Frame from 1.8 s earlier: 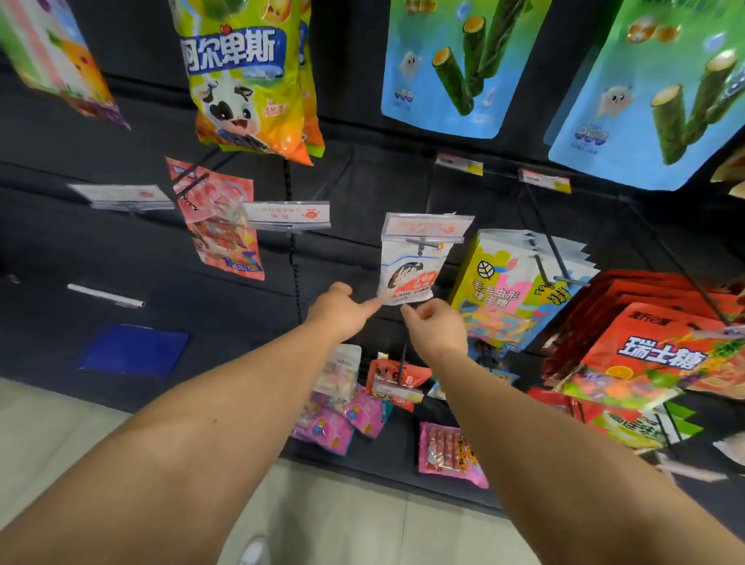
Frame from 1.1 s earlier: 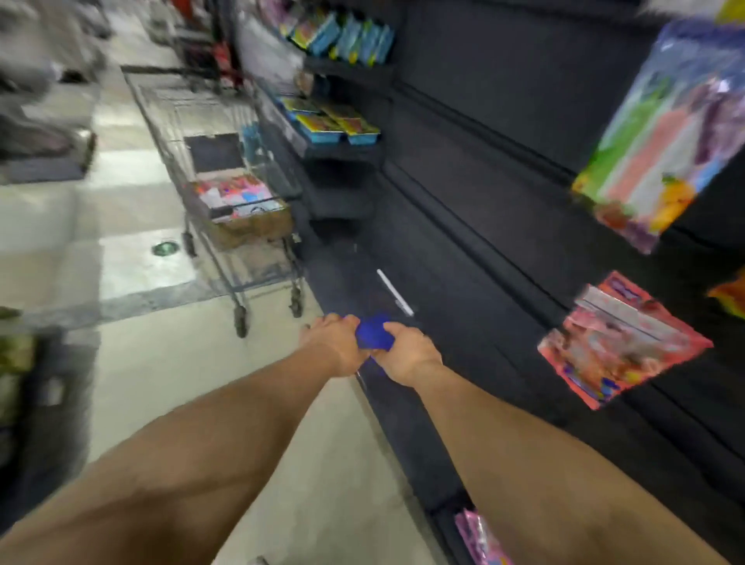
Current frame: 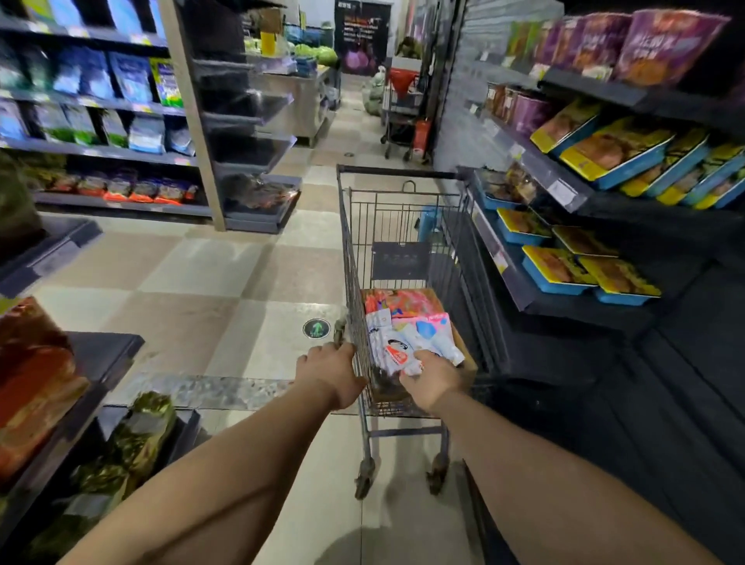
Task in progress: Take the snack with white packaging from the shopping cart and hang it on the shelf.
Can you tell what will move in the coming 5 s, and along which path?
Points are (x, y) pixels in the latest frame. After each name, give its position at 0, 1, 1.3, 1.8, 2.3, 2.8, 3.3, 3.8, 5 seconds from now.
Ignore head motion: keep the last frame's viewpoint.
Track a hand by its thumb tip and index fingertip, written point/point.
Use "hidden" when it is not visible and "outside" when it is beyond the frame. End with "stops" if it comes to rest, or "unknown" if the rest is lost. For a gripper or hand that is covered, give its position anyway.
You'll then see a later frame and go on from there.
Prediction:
white White Rabbit candy bag: (393, 350) (393, 350) (393, 350) (402, 354) (408, 327) (475, 301) (638, 473) hidden hidden
white White Rabbit candy bag: (433, 338) (433, 338) (433, 338) (443, 350) (436, 334) (501, 309) (667, 537) hidden hidden
left hand: (367, 377)/(352, 349) (403, 311)/(399, 299) (404, 328)/(392, 320) (405, 349)/(389, 340) (414, 322)/(409, 325) (479, 300)/(482, 302) (657, 476)/(656, 482) unknown
right hand: (397, 376)/(412, 359) (434, 323)/(445, 323) (443, 341)/(456, 341) (436, 354)/(456, 364) (443, 329)/(438, 336) (520, 315)/(509, 321) outside unknown

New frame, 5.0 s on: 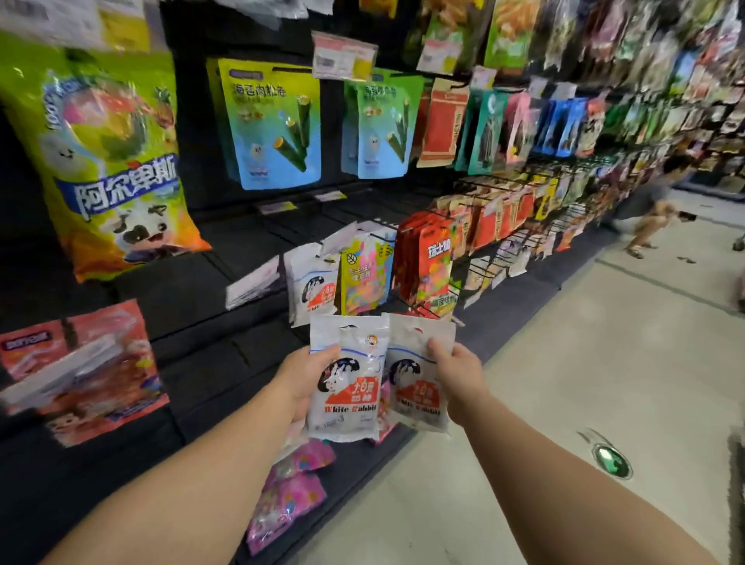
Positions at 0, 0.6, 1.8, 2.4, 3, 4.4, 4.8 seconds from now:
white White Rabbit candy bag: (347, 376) (314, 350) (321, 344) (342, 302) (327, 291) hidden hidden
white White Rabbit candy bag: (417, 370) (365, 317) (334, 284) hidden hidden hidden hidden
left hand: (341, 352)/(346, 355) (303, 321)/(309, 331) (308, 321)/(310, 330) (326, 280)/(327, 289) (318, 305)/(283, 321) unknown
right hand: (430, 338)/(423, 347) (366, 286)/(363, 296) (335, 258)/(338, 268) (338, 263)/(337, 268) (341, 292)/(349, 297) unknown

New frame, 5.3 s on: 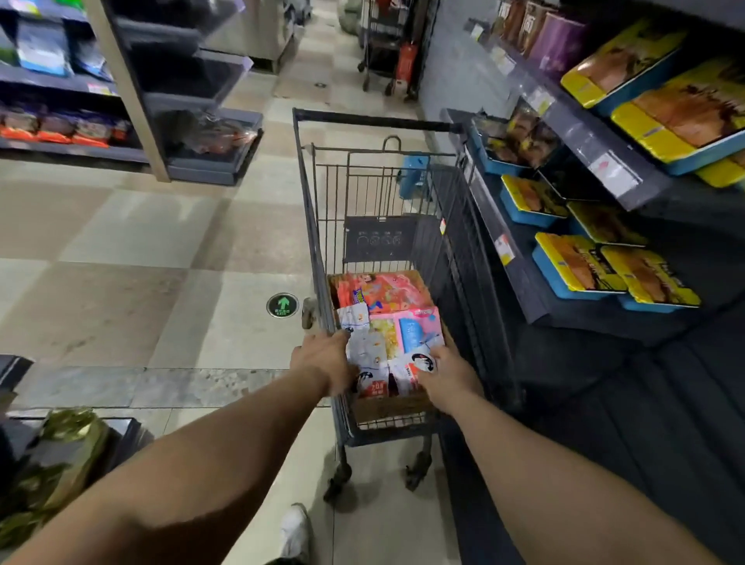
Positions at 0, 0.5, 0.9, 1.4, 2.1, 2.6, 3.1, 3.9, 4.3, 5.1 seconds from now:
white White Rabbit candy bag: (371, 370) (371, 370) (371, 370) (371, 370) (380, 361) (371, 374) (394, 342) outside hidden hidden
white White Rabbit candy bag: (365, 346) (365, 346) (365, 346) (365, 346) (365, 346) (360, 348) (410, 305) outside hidden hidden
left hand: (360, 367)/(347, 338) (377, 358)/(364, 345) (376, 354)/(366, 334) (392, 359)/(367, 347) (390, 351)/(354, 351) (373, 367)/(370, 372) (394, 329)/(393, 342) outside unknown
right hand: (414, 367)/(425, 355) (401, 356)/(408, 350) (393, 349)/(397, 343) (389, 349)/(393, 343) (387, 350)/(384, 351) (372, 343)/(372, 346) (423, 305)/(421, 315) outside unknown

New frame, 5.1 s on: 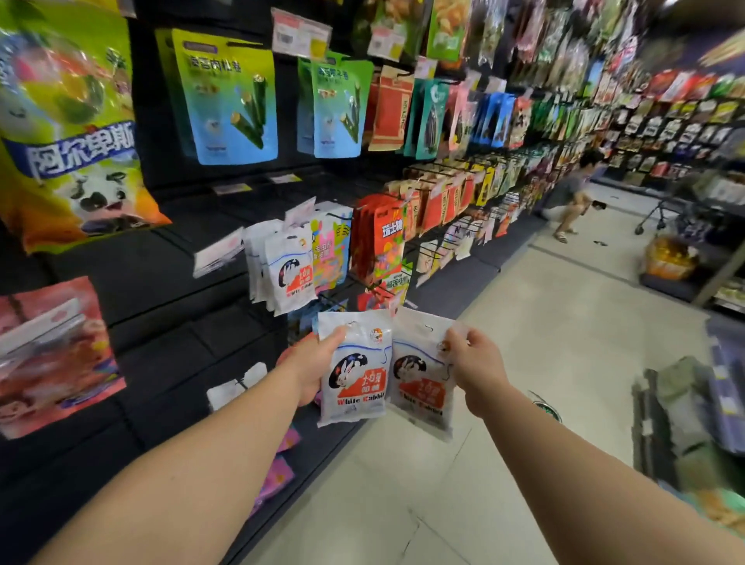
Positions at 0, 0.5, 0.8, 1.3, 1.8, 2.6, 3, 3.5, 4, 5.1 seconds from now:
white White Rabbit candy bag: (354, 365) (306, 315) (276, 323) (289, 319) (290, 319) (305, 269) (301, 268) (303, 266) hidden hidden
white White Rabbit candy bag: (421, 370) (358, 297) (321, 264) (313, 261) (308, 265) hidden hidden hidden hidden hidden
left hand: (343, 328)/(352, 336) (292, 289)/(302, 299) (257, 296)/(267, 309) (268, 296)/(273, 310) (269, 297)/(275, 311) (289, 248)/(287, 254) (284, 254)/(270, 267) (267, 339)/(227, 337) unknown
right hand: (452, 328)/(443, 339) (361, 267)/(361, 284) (312, 243)/(312, 254) (301, 228)/(298, 242) (298, 229)/(295, 235) (295, 233)/(296, 240) (298, 236)/(308, 234) (268, 335)/(258, 318) outside unknown

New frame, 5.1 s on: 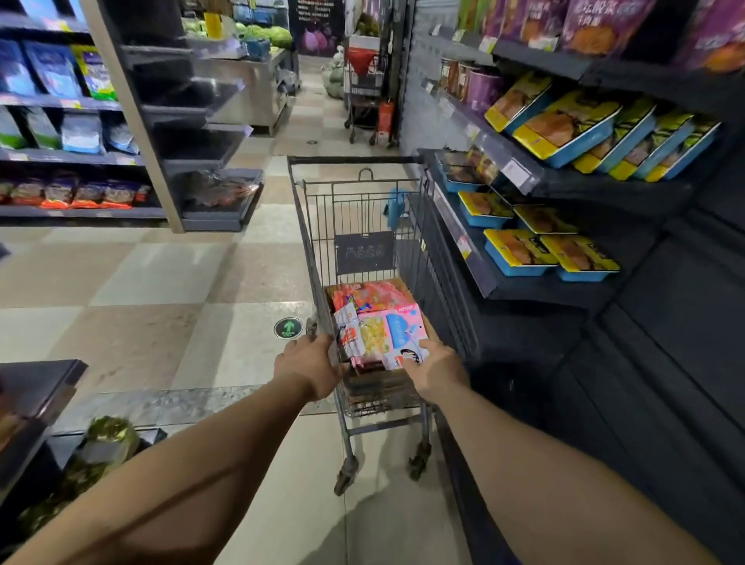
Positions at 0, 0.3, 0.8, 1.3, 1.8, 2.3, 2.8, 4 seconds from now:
white White Rabbit candy bag: (348, 330) (348, 330) (348, 330) (348, 330) (347, 329) (375, 327) (362, 343) (386, 301)
white White Rabbit candy bag: (407, 355) (407, 355) (407, 355) (407, 355) (407, 355) (407, 355) (404, 357) (418, 311)
left hand: (349, 362)/(331, 335) (374, 332)/(358, 315) (373, 311)/(362, 300) (368, 319)/(353, 324) (358, 339)/(346, 344) (377, 317)/(365, 325) (363, 334)/(355, 340) (388, 287)/(383, 297)
right hand: (402, 356)/(419, 342) (411, 334)/(423, 325) (389, 300)/(401, 295) (366, 311)/(373, 310) (351, 327)/(352, 327) (384, 322)/(379, 322) (397, 348)/(420, 348) (424, 292)/(422, 317)

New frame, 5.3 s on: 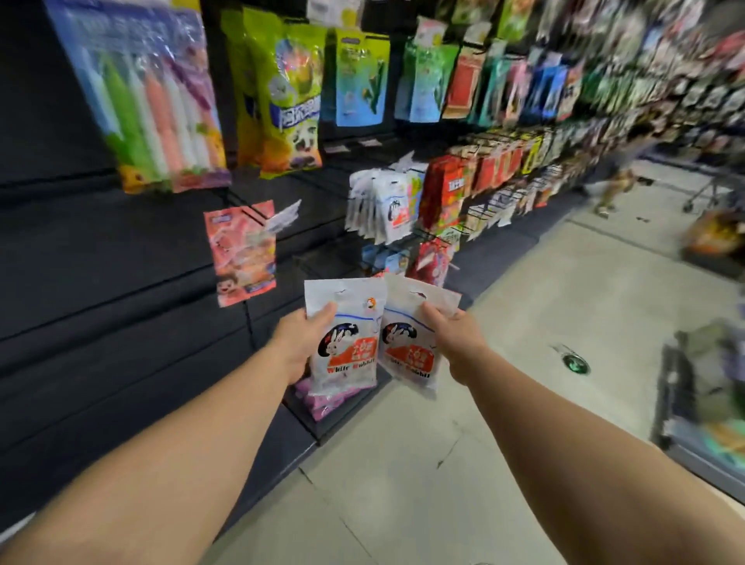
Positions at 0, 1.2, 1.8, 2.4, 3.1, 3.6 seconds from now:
white White Rabbit candy bag: (345, 334) (387, 232) (391, 234) (389, 234) (408, 200) (400, 203)
white White Rabbit candy bag: (413, 334) (403, 223) (394, 214) (384, 219) hidden hidden
left hand: (336, 307)/(339, 314) (373, 221)/(376, 229) (374, 227)/(371, 235) (371, 228)/(369, 236) (388, 195)/(386, 200) (388, 205)/(375, 211)
right hand: (421, 305)/(416, 311) (404, 192)/(404, 203) (401, 179)/(407, 192) (389, 182)/(386, 196) (400, 182)/(396, 187) (393, 188)/(397, 191)

